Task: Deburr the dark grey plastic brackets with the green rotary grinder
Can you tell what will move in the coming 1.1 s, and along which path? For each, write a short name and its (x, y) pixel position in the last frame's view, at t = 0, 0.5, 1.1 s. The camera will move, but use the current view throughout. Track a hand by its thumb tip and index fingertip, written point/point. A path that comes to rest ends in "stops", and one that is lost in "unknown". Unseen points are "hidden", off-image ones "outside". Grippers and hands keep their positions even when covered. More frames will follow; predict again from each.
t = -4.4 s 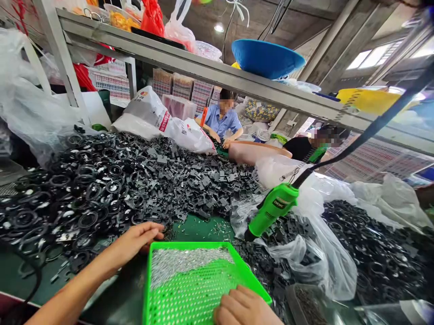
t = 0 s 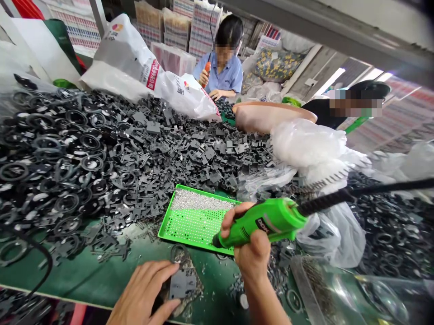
green rotary grinder: (261, 223) (265, 231) (295, 227)
left hand: (176, 298)/(177, 267) (178, 296)/(181, 271) (194, 301)/(191, 269)
right hand: (257, 231)/(240, 211) (260, 248)/(236, 220) (284, 239)/(264, 213)

